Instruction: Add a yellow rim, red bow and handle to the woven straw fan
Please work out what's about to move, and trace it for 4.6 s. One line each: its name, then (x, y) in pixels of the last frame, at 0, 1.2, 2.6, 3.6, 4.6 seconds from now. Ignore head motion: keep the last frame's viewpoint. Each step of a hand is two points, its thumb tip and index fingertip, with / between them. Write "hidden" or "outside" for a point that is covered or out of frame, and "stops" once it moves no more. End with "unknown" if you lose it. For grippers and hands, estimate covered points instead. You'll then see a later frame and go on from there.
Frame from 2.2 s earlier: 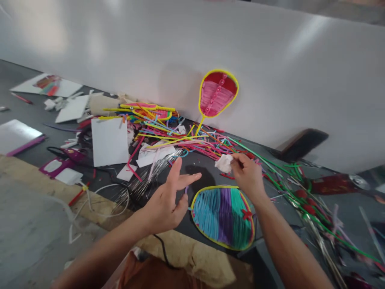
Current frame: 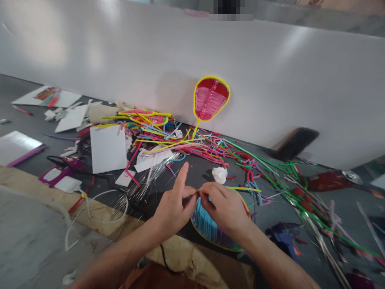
blue, purple and green woven fan: (215, 227) (215, 227) (215, 227) (215, 227) (221, 218)
yellow pipe cleaner rim: (233, 188) (233, 188) (233, 188) (233, 188) (214, 187)
left hand: (194, 194)/(186, 161) (198, 195)/(200, 172) (202, 200)/(186, 166) (201, 201)/(199, 176) (195, 206)/(195, 190)
right hand: (204, 192)/(199, 196) (212, 195)/(207, 199) (235, 199)/(230, 198) (208, 197)/(202, 198) (220, 192)/(214, 185)

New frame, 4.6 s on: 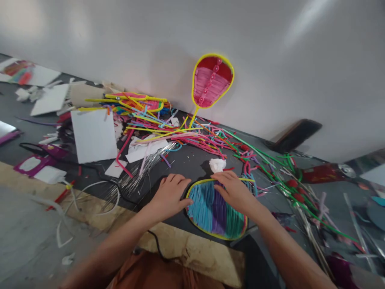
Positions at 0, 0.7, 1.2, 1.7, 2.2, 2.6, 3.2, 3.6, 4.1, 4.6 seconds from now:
blue, purple and green woven fan: (217, 210) (217, 212) (214, 220) (216, 228) (219, 230) (227, 215) (267, 232) (262, 222) (261, 213) (257, 218)
yellow pipe cleaner rim: (211, 181) (207, 184) (209, 194) (210, 202) (213, 206) (225, 194) (267, 246) (265, 240) (265, 230) (264, 241)
left hand: (190, 198)/(191, 182) (193, 202)/(194, 184) (195, 211)/(200, 205) (203, 218)/(203, 209) (203, 198)/(211, 199) (199, 217)/(208, 193) (216, 220)/(224, 211) (215, 218)/(223, 212) (213, 212)/(220, 209) (208, 216)/(214, 215)
right hand: (216, 184)/(210, 177) (207, 194)/(212, 187) (216, 198)/(209, 188) (219, 200)/(213, 200) (228, 202)/(222, 202) (242, 197)/(235, 196) (253, 217)/(249, 219) (246, 215)/(240, 216) (242, 213)/(238, 216) (230, 214)/(233, 216)

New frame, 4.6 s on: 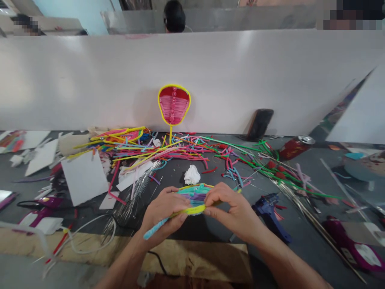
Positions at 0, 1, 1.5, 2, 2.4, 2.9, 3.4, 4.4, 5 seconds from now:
blue, purple and green woven fan: (197, 197) (201, 184) (198, 189) (197, 188) (198, 188) (196, 185) (192, 206) (195, 234) (194, 239)
yellow pipe cleaner rim: (196, 210) (192, 197) (188, 204) (188, 203) (189, 203) (189, 199) (188, 187) (195, 202) (202, 208)
right hand: (205, 207)/(207, 208) (201, 197)/(199, 199) (196, 203)/(193, 204) (198, 200)/(194, 203) (199, 201)/(195, 204) (194, 198)/(193, 200) (203, 190)/(199, 190) (205, 207)/(198, 209) (212, 215)/(205, 210)

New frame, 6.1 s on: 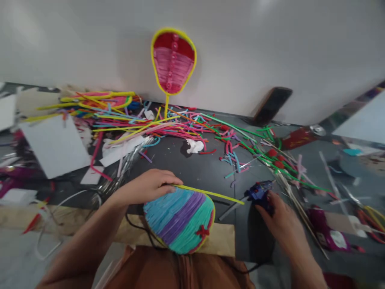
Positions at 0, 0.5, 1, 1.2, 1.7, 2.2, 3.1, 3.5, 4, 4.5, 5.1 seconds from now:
blue, purple and green woven fan: (179, 218) (177, 222) (175, 222) (173, 223) (172, 223) (172, 223) (173, 222) (176, 220) (176, 219) (167, 222) (168, 221)
yellow pipe cleaner rim: (208, 193) (198, 195) (194, 193) (195, 194) (193, 194) (193, 194) (194, 194) (199, 196) (194, 194) (172, 193) (172, 193)
blue hot glue gun: (260, 197) (243, 205) (215, 219) (205, 213) (204, 211) (209, 210) (214, 210) (231, 202) (251, 192) stops
left hand: (175, 189)/(183, 187) (162, 191)/(181, 192) (169, 194)/(181, 189) (169, 194)/(180, 188) (170, 195)/(178, 188) (171, 195)/(178, 190) (171, 195)/(177, 190) (169, 194)/(177, 190) (171, 194)/(176, 191) (163, 197)/(170, 194) (164, 199)/(173, 193)

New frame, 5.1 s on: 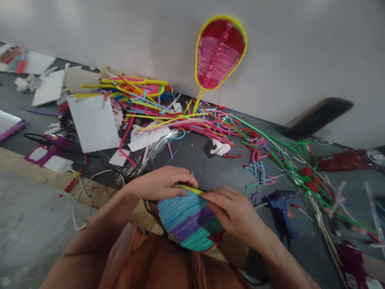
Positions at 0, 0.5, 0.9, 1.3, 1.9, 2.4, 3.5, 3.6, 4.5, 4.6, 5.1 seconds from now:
blue, purple and green woven fan: (191, 218) (193, 222) (194, 222) (194, 222) (194, 223) (195, 222) (198, 223) (197, 222) (200, 220) stops
yellow pipe cleaner rim: (197, 191) (200, 195) (205, 196) (208, 199) (204, 199) (201, 195) (205, 196) (209, 196) (234, 201) (235, 199) (232, 197)
blue hot glue gun: (279, 210) (279, 210) (279, 210) (279, 210) (279, 210) (279, 210) (279, 210) (279, 210) (279, 210) (279, 210) (283, 202)
left hand: (189, 195)/(198, 191) (200, 193)/(202, 197) (197, 190)/(200, 197) (200, 190)/(201, 198) (196, 192)/(202, 199) (191, 198)/(197, 195) (199, 202)/(206, 196) (198, 201)/(205, 196) (203, 196)/(206, 191) (202, 196)/(203, 190) (198, 191)/(202, 189)
right hand: (211, 202)/(200, 199) (211, 205)/(201, 199) (220, 205)/(207, 200) (227, 206)/(214, 204) (215, 207)/(206, 201) (217, 202)/(205, 200) (222, 202)/(207, 199) (223, 204)/(212, 200) (273, 203)/(266, 192) (289, 207)/(286, 197) (279, 208)/(286, 201)

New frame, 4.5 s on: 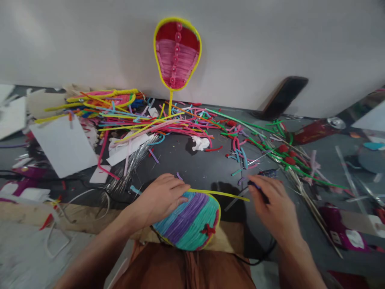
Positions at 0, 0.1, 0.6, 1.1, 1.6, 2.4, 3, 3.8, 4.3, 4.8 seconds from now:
yellow pipe cleaner rim: (217, 193) (218, 191) (215, 189) (212, 189) (207, 191) (206, 191) (211, 192) (190, 192) (188, 193) (186, 191)
blue hot glue gun: (262, 185) (262, 185) (264, 183) (296, 209) (229, 206) (224, 203) (274, 185) (263, 192) stops
left hand: (186, 196)/(190, 189) (186, 196)/(188, 189) (181, 191)/(187, 189) (180, 189)/(184, 191) (180, 187)/(184, 192) (181, 189)/(184, 194) (184, 193)/(186, 192) (185, 199)/(187, 193) (185, 200)/(189, 189) (178, 197)/(186, 185)
right hand: (252, 186)/(245, 178) (268, 187)/(265, 177) (263, 189)/(269, 181) (296, 211)/(283, 210) (231, 219)/(224, 219) (225, 214)/(222, 211) (264, 191)/(267, 177) (203, 195)/(191, 191) (208, 195)/(193, 195) (204, 202)/(193, 196)

